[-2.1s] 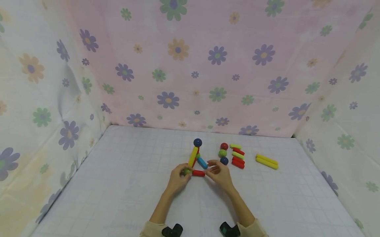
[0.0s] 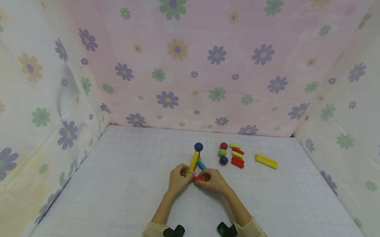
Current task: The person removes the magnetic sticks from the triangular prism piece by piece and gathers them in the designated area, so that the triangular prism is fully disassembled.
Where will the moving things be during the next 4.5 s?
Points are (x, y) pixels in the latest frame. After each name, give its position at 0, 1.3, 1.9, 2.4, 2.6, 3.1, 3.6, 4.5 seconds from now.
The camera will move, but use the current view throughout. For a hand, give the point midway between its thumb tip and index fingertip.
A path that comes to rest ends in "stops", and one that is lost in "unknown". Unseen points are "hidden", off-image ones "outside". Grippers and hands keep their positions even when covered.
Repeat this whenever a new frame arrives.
short red magnetic stick: (200, 179) (203, 175) (216, 173) (233, 170) (237, 171) (238, 172) (240, 170) (239, 167)
right hand: (200, 182) (203, 178) (218, 174) (236, 172) (239, 172) (241, 173) (245, 172) (246, 168)

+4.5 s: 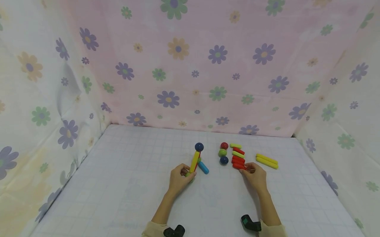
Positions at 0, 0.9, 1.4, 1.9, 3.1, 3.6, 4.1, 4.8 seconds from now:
dark blue magnetic ball: (199, 147) (202, 151) (204, 155) (208, 160) (202, 163) (202, 163) (205, 160) (223, 167)
short light blue magnetic stick: (204, 168) (206, 173) (207, 179) (204, 183) (197, 186) stops
long yellow magnetic stick: (195, 162) (197, 166) (196, 170) (195, 169) stops
green magnetic ball: (189, 174) (192, 183) (189, 186) (184, 176) (176, 179) stops
green magnetic ball: (200, 160) (202, 164) (205, 169) (205, 172) (200, 176) stops
short red magnetic stick: (195, 169) (198, 173) (198, 176) (197, 174) hidden hidden hidden hidden
short red magnetic stick: (200, 155) (203, 160) (204, 164) hidden hidden hidden hidden (201, 167)
left hand: (196, 172) (198, 176) (197, 180) (197, 175) (204, 167) stops
right hand: (247, 168) (239, 159) (209, 156) (207, 161) (202, 164) (203, 164) (207, 161) (225, 167)

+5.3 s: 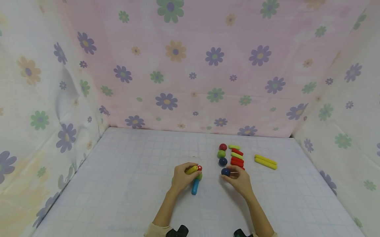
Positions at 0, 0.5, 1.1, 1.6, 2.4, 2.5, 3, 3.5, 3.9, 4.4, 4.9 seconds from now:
dark blue magnetic ball: (226, 172) (223, 173) (222, 170) (222, 168) (218, 168) stops
short light blue magnetic stick: (195, 187) (195, 187) (195, 187) (195, 187) (197, 187) (197, 187) (198, 187) (202, 182) (203, 181) stops
long yellow magnetic stick: (192, 170) (192, 170) (192, 170) (191, 170) (191, 170) (191, 170) (192, 169) (192, 170) (191, 179) stops
left hand: (203, 169) (203, 169) (203, 169) (203, 169) (203, 168) (202, 168) (203, 168) (202, 166) (194, 165) (196, 174) (198, 174)
right hand: (228, 172) (226, 173) (226, 170) (227, 170) (224, 170) (221, 171) (203, 181) stops

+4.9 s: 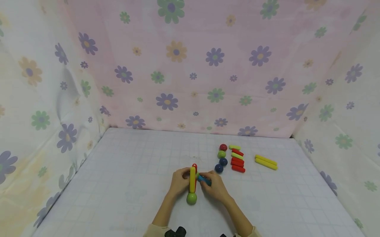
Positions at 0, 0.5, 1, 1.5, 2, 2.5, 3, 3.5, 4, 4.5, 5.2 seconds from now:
short light blue magnetic stick: (204, 180) (204, 180) (204, 179) (210, 177) (221, 173) (234, 172) (237, 176) (238, 175) stops
right hand: (204, 179) (203, 180) (204, 179) (209, 176) (224, 175) (238, 172) (242, 177) (244, 177) (245, 174) (243, 168) (204, 178)

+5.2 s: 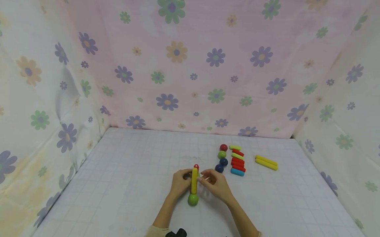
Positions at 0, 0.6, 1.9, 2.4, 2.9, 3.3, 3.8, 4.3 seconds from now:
long yellow magnetic stick: (194, 181) (194, 181) (198, 167) (200, 166) (200, 167) (204, 174) (205, 176) (213, 171)
green magnetic ball: (193, 199) (193, 200) (192, 181) (192, 176) stops
green magnetic ball: (198, 176) hidden (196, 162) (200, 159) (197, 158) stops
short red magnetic stick: (197, 167) (196, 167) (202, 155) (202, 157) (203, 160) stops
right hand: (204, 178) (197, 179) (201, 165) (204, 163) (205, 166) (210, 174) (211, 177) (219, 173)

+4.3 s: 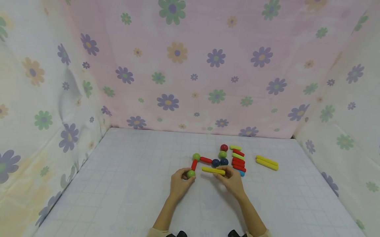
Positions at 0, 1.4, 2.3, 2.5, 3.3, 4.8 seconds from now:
long yellow magnetic stick: (213, 170) (265, 169) (268, 168) stops
green magnetic ball: (191, 174) (191, 174) (191, 174) (191, 174) (191, 174) (193, 188)
green magnetic ball: (196, 157) (196, 156) (196, 156) (196, 156) (197, 157) (195, 166)
short red magnetic stick: (194, 165) (194, 165) (194, 165) (194, 165) (194, 165) (195, 177)
short red magnetic stick: (205, 160) (206, 159) (206, 159) (206, 159) (206, 160) (205, 168)
left hand: (196, 174) (196, 175) (197, 174) (197, 174) (197, 175) (200, 165)
right hand: (220, 172) (272, 170) (279, 167) (270, 163) (216, 160) (211, 169)

